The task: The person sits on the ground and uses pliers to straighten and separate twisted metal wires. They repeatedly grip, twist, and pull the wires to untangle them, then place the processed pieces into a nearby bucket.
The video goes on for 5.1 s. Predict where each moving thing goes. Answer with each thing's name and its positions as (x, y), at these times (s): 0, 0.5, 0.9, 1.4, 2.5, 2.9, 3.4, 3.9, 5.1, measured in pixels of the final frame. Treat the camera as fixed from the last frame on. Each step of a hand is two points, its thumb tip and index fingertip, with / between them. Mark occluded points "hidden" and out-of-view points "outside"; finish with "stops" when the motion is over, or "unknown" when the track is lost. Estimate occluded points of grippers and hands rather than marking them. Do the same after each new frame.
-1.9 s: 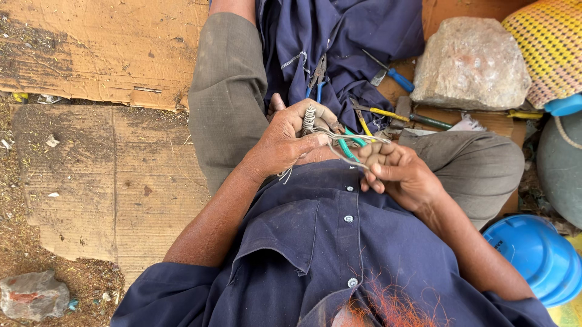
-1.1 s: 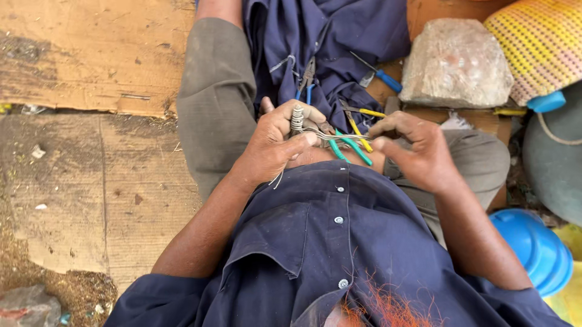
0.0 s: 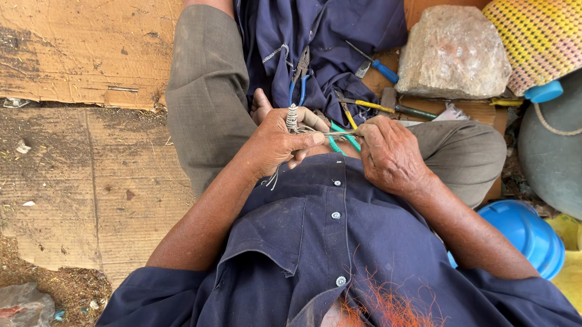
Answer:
coiled bundle of twisted metal wires: (293, 130) (277, 127) (273, 125) (277, 125) (277, 118) (283, 116) (284, 116) (285, 115) (259, 119)
left hand: (322, 133)/(324, 131) (298, 122)/(300, 128) (294, 120)/(292, 121) (299, 124)/(296, 127) (284, 98)/(301, 108) (279, 99)/(305, 109) (277, 100)/(299, 113) (275, 98)/(302, 115) (271, 108)/(278, 111)
right hand: (363, 142)/(360, 132) (365, 142)/(359, 135) (355, 147)/(359, 138) (352, 142)/(354, 142) (348, 149)/(344, 157) (352, 145)/(348, 152) (343, 159)/(342, 155) (357, 138)/(361, 132) (364, 120)/(368, 115)

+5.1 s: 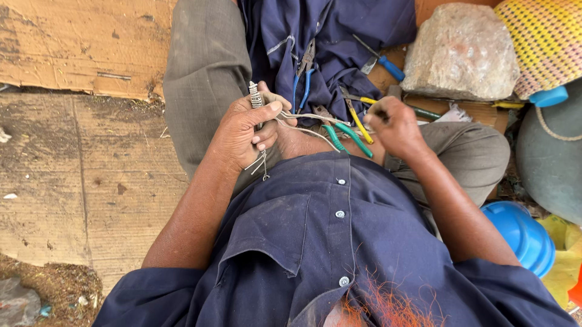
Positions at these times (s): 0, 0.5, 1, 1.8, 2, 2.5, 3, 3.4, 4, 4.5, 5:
coiled bundle of twisted metal wires: (260, 114) (255, 114) (233, 118) (239, 125) (239, 125) (239, 126) (241, 125) (240, 119) (255, 120) (248, 124) (267, 125)
green-handled pliers: (335, 129) (330, 127) (374, 133) (369, 152) (368, 151) (365, 152) (365, 154) (367, 152) (362, 164) (347, 156) (341, 168)
left hand: (274, 104)/(281, 107) (269, 104)/(272, 113) (243, 103)/(244, 110) (251, 110)/(253, 116) (251, 111)/(254, 117) (251, 112)/(251, 117) (253, 109)/(250, 117) (254, 108)/(253, 117) (272, 120)/(270, 120) (270, 113)/(267, 120) (285, 114)/(286, 121)
right hand: (365, 118)/(369, 114) (327, 150)/(341, 138) (388, 158)/(386, 135) (405, 156)/(386, 139) (406, 155)/(387, 139) (404, 154)/(387, 141) (401, 156)/(389, 144) (393, 167)/(391, 158) (384, 169)/(382, 177) (347, 141)/(355, 131) (346, 143)/(345, 135)

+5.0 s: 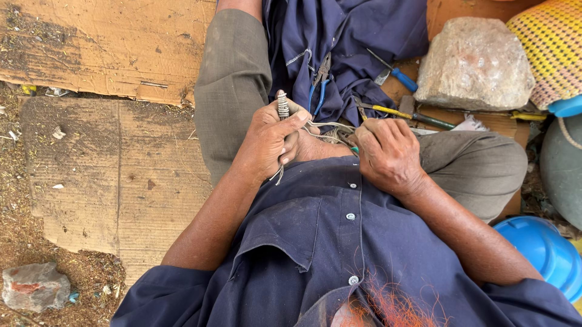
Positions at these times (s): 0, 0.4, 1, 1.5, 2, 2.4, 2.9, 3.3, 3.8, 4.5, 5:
coiled bundle of twisted metal wires: (286, 122) (295, 127) (296, 125) (298, 123) (297, 129) (303, 124) (303, 128) (306, 124) (309, 115) (287, 114) (303, 110)
left hand: (303, 112)/(303, 119) (314, 121)/(313, 125) (311, 125)/(307, 133) (311, 109)/(307, 120) (291, 89)/(313, 121) (300, 114)/(323, 126) (310, 132)/(326, 145) (309, 124)/(323, 136) (309, 117)/(329, 115) (284, 108)/(303, 108) (298, 108)/(319, 110)
right hand: (360, 142)/(359, 133) (353, 151)/(357, 144) (354, 170)/(359, 171) (345, 173)/(349, 170) (348, 162)/(348, 152) (366, 140)/(362, 146) (382, 124)/(362, 136) (348, 148)/(347, 144) (455, 71)/(452, 69) (394, 133)/(398, 127) (528, 31)/(527, 25)

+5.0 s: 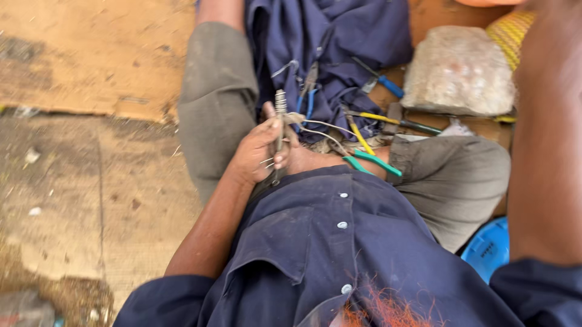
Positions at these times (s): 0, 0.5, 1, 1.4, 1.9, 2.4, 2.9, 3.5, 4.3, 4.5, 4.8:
coiled bundle of twisted metal wires: (281, 122) (310, 128) (315, 130) (318, 131) (318, 130) (318, 137) (310, 129) (309, 126) (310, 117) (318, 121) (324, 124)
left hand: (276, 120)/(297, 120) (301, 130)/(318, 150) (308, 133)/(321, 151) (306, 134)/(317, 157) (308, 134)/(318, 155) (317, 142)/(319, 133) (309, 121)/(316, 117) (300, 116)/(310, 115) (300, 117)/(305, 104) (305, 119)/(313, 106) (310, 124)/(318, 110)
right hand: (487, 28)/(486, 22) (344, 161)/(337, 145) (347, 162)/(349, 158) (357, 164)/(351, 154) (357, 167)/(351, 159) (356, 177)/(353, 170) (344, 156)/(334, 135) (340, 165)/(327, 133) (329, 160)/(315, 146) (330, 157)/(315, 156) (336, 154)/(323, 158)

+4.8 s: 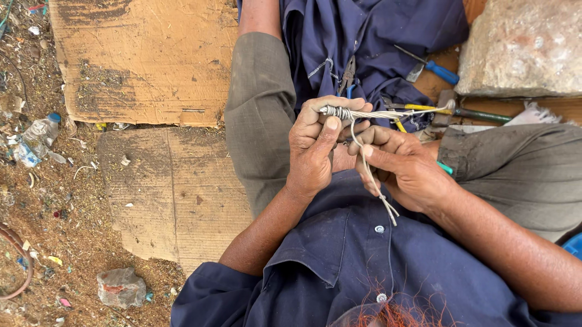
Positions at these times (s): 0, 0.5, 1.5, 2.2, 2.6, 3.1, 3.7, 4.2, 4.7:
coiled bundle of twisted metal wires: (352, 115) (355, 122) (357, 128) (357, 130) (356, 127) (358, 127) (270, 126) (282, 127) (296, 126)
green-handled pliers: (422, 162) (422, 162) (422, 162) (422, 162) (422, 162) (422, 162) (422, 162) (373, 153) (389, 140)
left hand: (336, 116)/(345, 101) (349, 122)/(357, 110) (349, 128)/(358, 117) (349, 128)/(358, 119) (349, 127)/(358, 118) (351, 116)/(364, 123) (268, 114)/(284, 109) (302, 126)/(296, 122) (312, 129)/(299, 121)
right hand: (367, 146)/(354, 151) (363, 152)/(359, 149) (369, 157)/(369, 162) (363, 167)/(365, 169) (370, 164)/(370, 166) (370, 154)/(367, 156) (408, 139)/(422, 127) (392, 165)/(400, 150) (433, 157)/(434, 148)

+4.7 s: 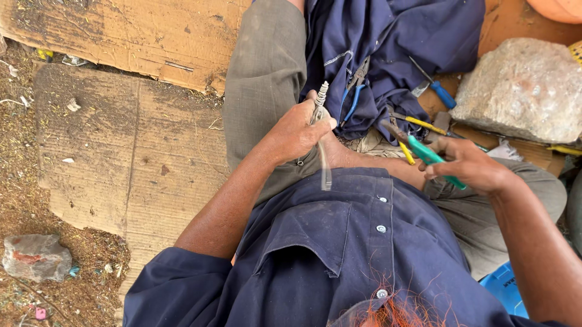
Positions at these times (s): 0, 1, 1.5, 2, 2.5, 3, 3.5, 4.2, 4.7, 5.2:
coiled bundle of twisted metal wires: (317, 113) (338, 121) (351, 127) (352, 144) (350, 153) (349, 157) (347, 165) (349, 166) (353, 162) (340, 155)
green-handled pliers: (415, 148) (407, 153) (426, 143) (422, 153) (413, 161) (411, 164) (405, 169) (409, 174) (420, 190) (411, 176)
left hand: (335, 119)/(320, 108) (345, 135)/(337, 130) (351, 140)/(338, 137) (354, 157)/(334, 148) (350, 162)/(333, 163) (351, 169)/(362, 157) (347, 177)/(336, 175) (352, 178)/(336, 175) (344, 173)/(336, 155) (339, 169)/(334, 152)
right hand: (426, 173)/(426, 164) (397, 177)/(396, 156) (431, 168)/(436, 144) (466, 176)/(445, 151) (460, 179)/(437, 155) (456, 181)/(435, 158) (456, 186)/(435, 164) (450, 198)/(442, 173) (438, 228)/(441, 203) (434, 205)/(434, 177)

